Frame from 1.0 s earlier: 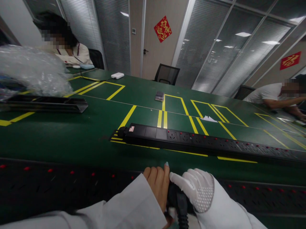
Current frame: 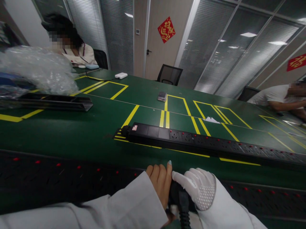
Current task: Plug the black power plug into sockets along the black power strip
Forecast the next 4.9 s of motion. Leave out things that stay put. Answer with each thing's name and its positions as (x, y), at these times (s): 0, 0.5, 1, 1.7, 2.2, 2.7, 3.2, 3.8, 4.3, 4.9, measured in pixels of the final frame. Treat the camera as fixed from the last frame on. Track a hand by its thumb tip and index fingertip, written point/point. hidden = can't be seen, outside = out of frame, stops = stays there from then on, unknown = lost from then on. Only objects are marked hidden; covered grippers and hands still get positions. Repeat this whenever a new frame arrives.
left hand: (163, 180)/(169, 163) (170, 201)/(169, 169) (166, 198)/(170, 168) (164, 198)/(169, 169) (167, 196)/(170, 169) (171, 197)/(170, 170) stops
right hand: (177, 181)/(173, 171) (175, 203)/(172, 174) (175, 205)/(172, 163) (183, 182)/(172, 158) (189, 165)/(166, 155) (189, 167)/(166, 155) (189, 168)/(166, 156) (190, 167)/(166, 156) (189, 168)/(166, 158) (189, 170)/(168, 157)

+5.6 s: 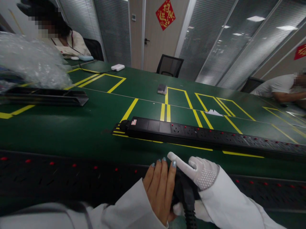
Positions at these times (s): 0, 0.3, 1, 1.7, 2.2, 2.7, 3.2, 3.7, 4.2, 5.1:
right hand: (191, 163)/(168, 152) (191, 163)/(168, 153) (193, 165)/(174, 149) (192, 164)/(170, 150) (192, 165)/(170, 149) (192, 165)/(169, 150) (190, 168)/(174, 149) (193, 166)/(172, 151) stops

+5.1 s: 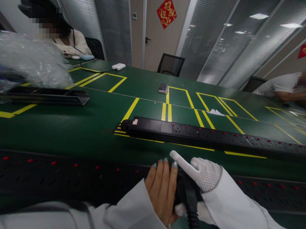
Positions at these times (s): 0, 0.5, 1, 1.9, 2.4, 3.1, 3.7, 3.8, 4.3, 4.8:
right hand: (194, 165)/(172, 152) (195, 164)/(171, 152) (193, 163)/(170, 153) (191, 165)/(171, 153) (192, 164)/(170, 155) (189, 168)/(170, 157) stops

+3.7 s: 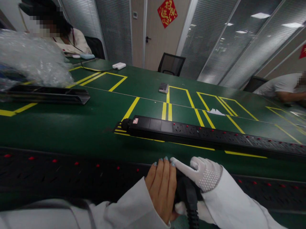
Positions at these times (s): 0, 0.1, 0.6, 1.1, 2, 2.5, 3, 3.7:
black power plug: (187, 187) (187, 187) (188, 187) (188, 187) (187, 187) (187, 186) (187, 187) (252, 182)
left hand: (179, 198)/(174, 166) (179, 198)/(174, 166) (178, 199)/(175, 167) (177, 196)/(174, 166) (177, 196)/(174, 166) (178, 197)/(174, 166) (179, 199)/(174, 167) (187, 202)/(174, 165)
right hand: (189, 166)/(171, 157) (189, 166)/(171, 157) (190, 165)/(171, 156) (189, 164)/(171, 157) (190, 164)/(172, 157) (190, 167)/(172, 157) (189, 164)/(172, 157) (240, 183)/(227, 161)

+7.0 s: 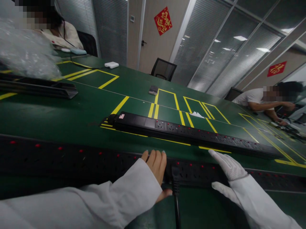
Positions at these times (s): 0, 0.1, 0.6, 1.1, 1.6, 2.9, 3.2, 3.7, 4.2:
black power plug: (175, 174) (175, 174) (175, 174) (157, 183) (157, 182) (156, 175) (157, 178) stops
left hand: (169, 185)/(163, 152) (170, 184)/(162, 153) (157, 189)/(151, 155) (154, 183)/(147, 156) (152, 179)/(148, 157) (143, 180)/(148, 156) (144, 178)/(148, 156) (146, 180)/(147, 157) (152, 181)/(150, 156)
right hand: (211, 178)/(212, 151) (215, 174)/(213, 151) (199, 176)/(197, 155) (155, 184)/(146, 175) (152, 181)/(144, 165) (155, 159)/(152, 151) (156, 164)/(151, 152) stops

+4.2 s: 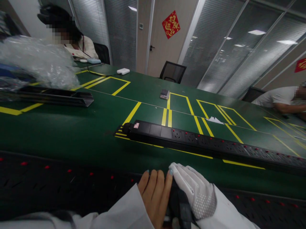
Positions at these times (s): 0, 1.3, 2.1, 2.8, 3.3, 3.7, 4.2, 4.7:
left hand: (175, 208)/(169, 174) (172, 210)/(172, 174) (172, 208)/(170, 174) (173, 214)/(169, 174) (174, 209)/(171, 174) (166, 208)/(169, 174) (174, 210)/(169, 175) (174, 213)/(169, 176)
right hand: (178, 184)/(172, 169) (181, 177)/(172, 164) (181, 176)/(170, 166) (181, 175)/(171, 168) (180, 176)/(170, 168) (180, 175)/(170, 168) (181, 178)/(171, 166) (181, 178)/(171, 167)

